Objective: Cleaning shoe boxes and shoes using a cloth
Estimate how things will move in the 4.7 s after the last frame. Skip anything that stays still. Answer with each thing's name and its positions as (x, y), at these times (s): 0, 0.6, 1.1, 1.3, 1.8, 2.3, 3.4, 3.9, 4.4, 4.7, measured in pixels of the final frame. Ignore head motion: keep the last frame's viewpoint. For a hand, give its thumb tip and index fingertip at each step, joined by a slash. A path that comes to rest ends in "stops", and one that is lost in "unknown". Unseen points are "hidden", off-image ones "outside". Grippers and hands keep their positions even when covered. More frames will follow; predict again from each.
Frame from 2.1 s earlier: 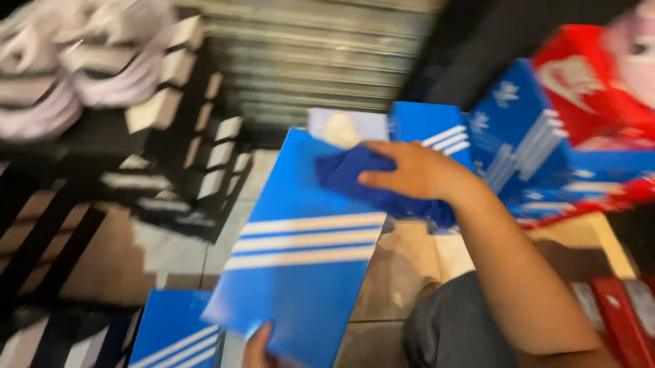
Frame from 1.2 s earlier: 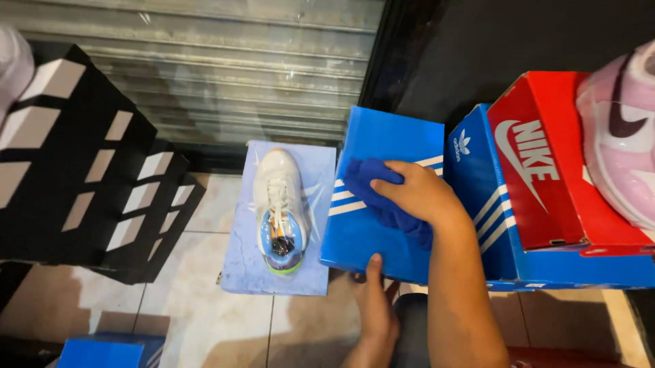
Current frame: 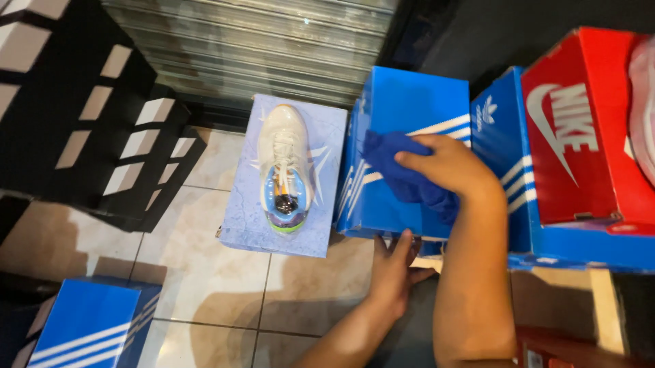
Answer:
blue Adidas shoe box: (414, 153) (269, 255) hidden hidden hidden hidden hidden hidden hidden hidden
blue Adidas shoe box: (94, 325) (94, 325) (113, 334) (129, 342) (148, 352) (149, 367) (157, 360) (147, 360) (146, 364) (139, 367)
dark blue cloth: (401, 172) (166, 244) outside outside outside outside outside outside outside (130, 333)
left hand: (408, 232)/(393, 223) outside outside outside outside outside outside outside outside outside
right hand: (397, 156)/(398, 147) (177, 249)/(195, 222) outside/(38, 360) outside outside outside outside outside outside (122, 354)/(102, 339)

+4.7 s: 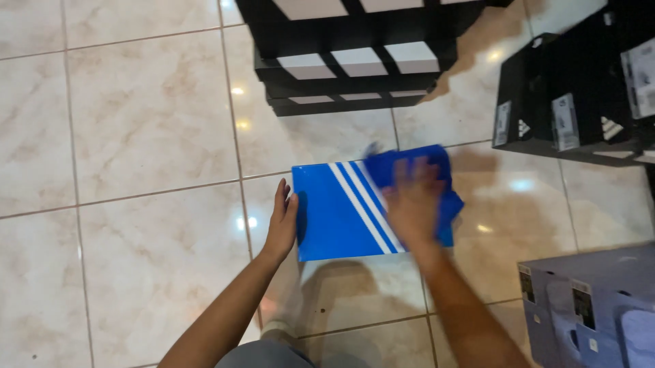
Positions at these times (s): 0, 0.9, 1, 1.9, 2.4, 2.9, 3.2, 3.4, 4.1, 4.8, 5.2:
blue Adidas shoe box: (372, 206) (374, 227) (379, 236) (370, 195) (351, 186) (350, 192) (351, 188) (352, 191) (358, 187) stops
dark blue cloth: (414, 189) (435, 219) (442, 229) (399, 157) (399, 124) (390, 124) (318, 151) (390, 128) (309, 155) (357, 153) (311, 165)
left hand: (296, 195)/(283, 181) (307, 217)/(288, 203) (311, 220)/(295, 206) (264, 128)/(288, 124) (253, 130)/(272, 136) (251, 140)/(264, 139) (245, 139)/(253, 136) (255, 139)/(254, 139) (254, 143)/(273, 140) (251, 150)/(271, 153) (252, 151)/(274, 154)
right hand: (387, 188)/(399, 162) (424, 198)/(436, 210) (423, 208)/(434, 219) (376, 153)/(404, 139) (382, 138)/(409, 109) (366, 141)/(391, 110) (317, 183)/(329, 143) (371, 142)/(394, 108) (295, 184)/(300, 148) (341, 176)/(355, 140) (299, 194)/(305, 157)

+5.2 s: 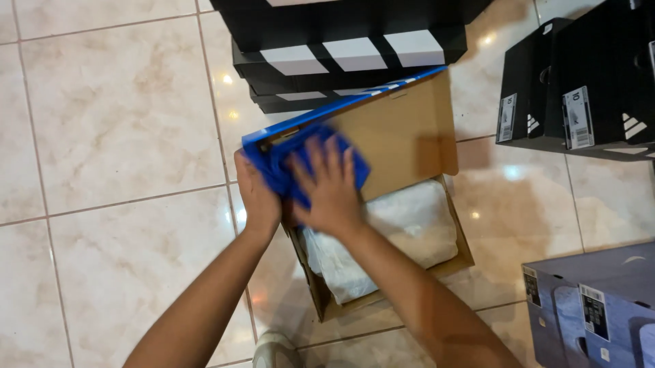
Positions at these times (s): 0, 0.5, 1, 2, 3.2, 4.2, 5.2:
blue Adidas shoe box: (360, 196) (366, 202) (393, 263) (384, 253) (356, 229) (325, 210) (346, 231)
dark blue cloth: (307, 166) (308, 185) (515, 224) (429, 185) (368, 304) (431, 209) (416, 224)
left hand: (241, 156)/(266, 157) (242, 170)/(264, 160) (291, 289)/(302, 238) (331, 325)/(350, 291) (325, 257)/(299, 227) (324, 273)/(299, 255) (320, 294)/(309, 263)
right hand: (295, 198)/(300, 158) (290, 211)/(306, 182) (560, 234)/(551, 213) (434, 192)/(440, 165) (379, 278)/(371, 276) (439, 215)/(432, 216) (415, 202)/(405, 204)

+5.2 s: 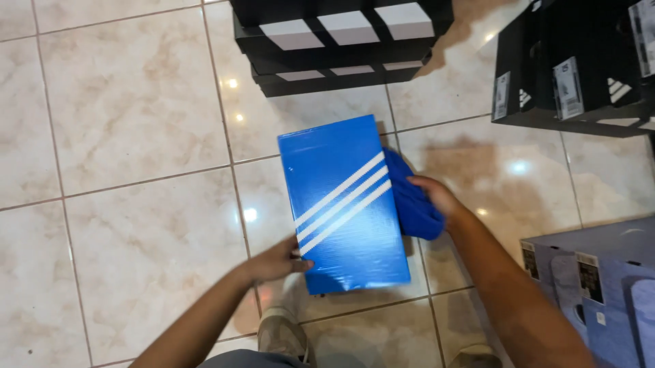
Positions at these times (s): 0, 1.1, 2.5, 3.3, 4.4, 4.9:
blue Adidas shoe box: (344, 204) (278, 193) (341, 185) (521, 329) hidden outside
dark blue cloth: (413, 199) (242, 168) (403, 178) (641, 323) hidden outside
left hand: (317, 258)/(308, 233) (175, 147)/(187, 124) (285, 196)/(255, 193) unknown
right hand: (412, 177)/(403, 180) (249, 198)/(236, 160) (407, 166)/(401, 161) outside unknown

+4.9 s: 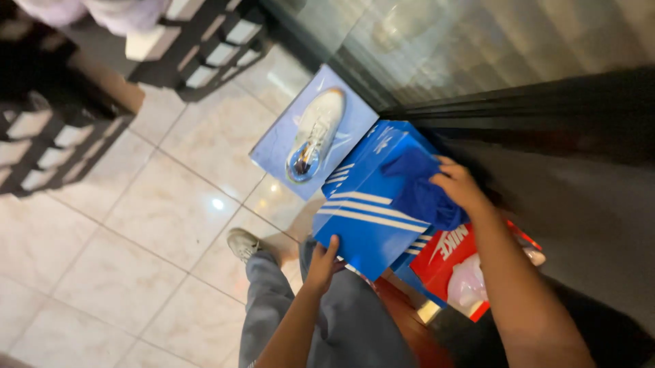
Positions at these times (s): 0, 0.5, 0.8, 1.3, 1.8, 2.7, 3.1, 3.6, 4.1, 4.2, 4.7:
blue Adidas shoe box: (384, 210) (398, 199) (400, 197) (405, 186) stops
dark blue cloth: (425, 189) (423, 184) (423, 188) (377, 239) (300, 274) (309, 214) (320, 170) (317, 198) (178, 196) (20, 146) hidden
white sneaker with orange sole and blue collar: (315, 135) (315, 135) (315, 135) (315, 135) (315, 135) (315, 135) (310, 126) (303, 131) (48, 153) (108, 142) hidden
left hand: (336, 232)/(331, 232) (360, 226)/(355, 227) (360, 224)/(355, 226) (263, 290)/(267, 275) (148, 319)/(160, 296) (239, 211)/(239, 205) (292, 135)/(287, 140) (279, 147)/(272, 129) (94, 140)/(174, 98) (90, 128)/(137, 64) unknown
right hand: (429, 180)/(427, 176) (430, 182)/(437, 173) (432, 183)/(437, 174) (398, 237)/(398, 224) (326, 262)/(309, 255) (325, 201)/(340, 203) (331, 164)/(331, 167) (330, 179)/(328, 174) (208, 257)/(248, 118) (78, 203)/outside unknown

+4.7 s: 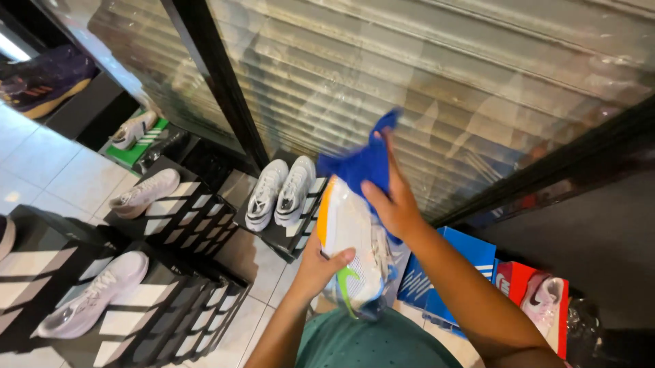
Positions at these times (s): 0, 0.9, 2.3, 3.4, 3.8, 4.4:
dark blue cloth: (366, 169) (365, 192) (366, 205) (395, 207) (393, 246) (404, 229)
white sneaker with orange sole and blue collar: (353, 245) (356, 179) (354, 179) (342, 165) (325, 165) (358, 207)
left hand: (358, 249)/(344, 224) (337, 207)/(358, 185) (303, 188)/(319, 178) (325, 199)/(321, 175) (281, 181)/(306, 162) (310, 181)/(340, 178)
right hand: (356, 192)/(373, 146) (335, 230)/(332, 187) (337, 216)/(376, 146) (354, 224)/(357, 182) (430, 214)/(402, 201) (390, 221)/(388, 156)

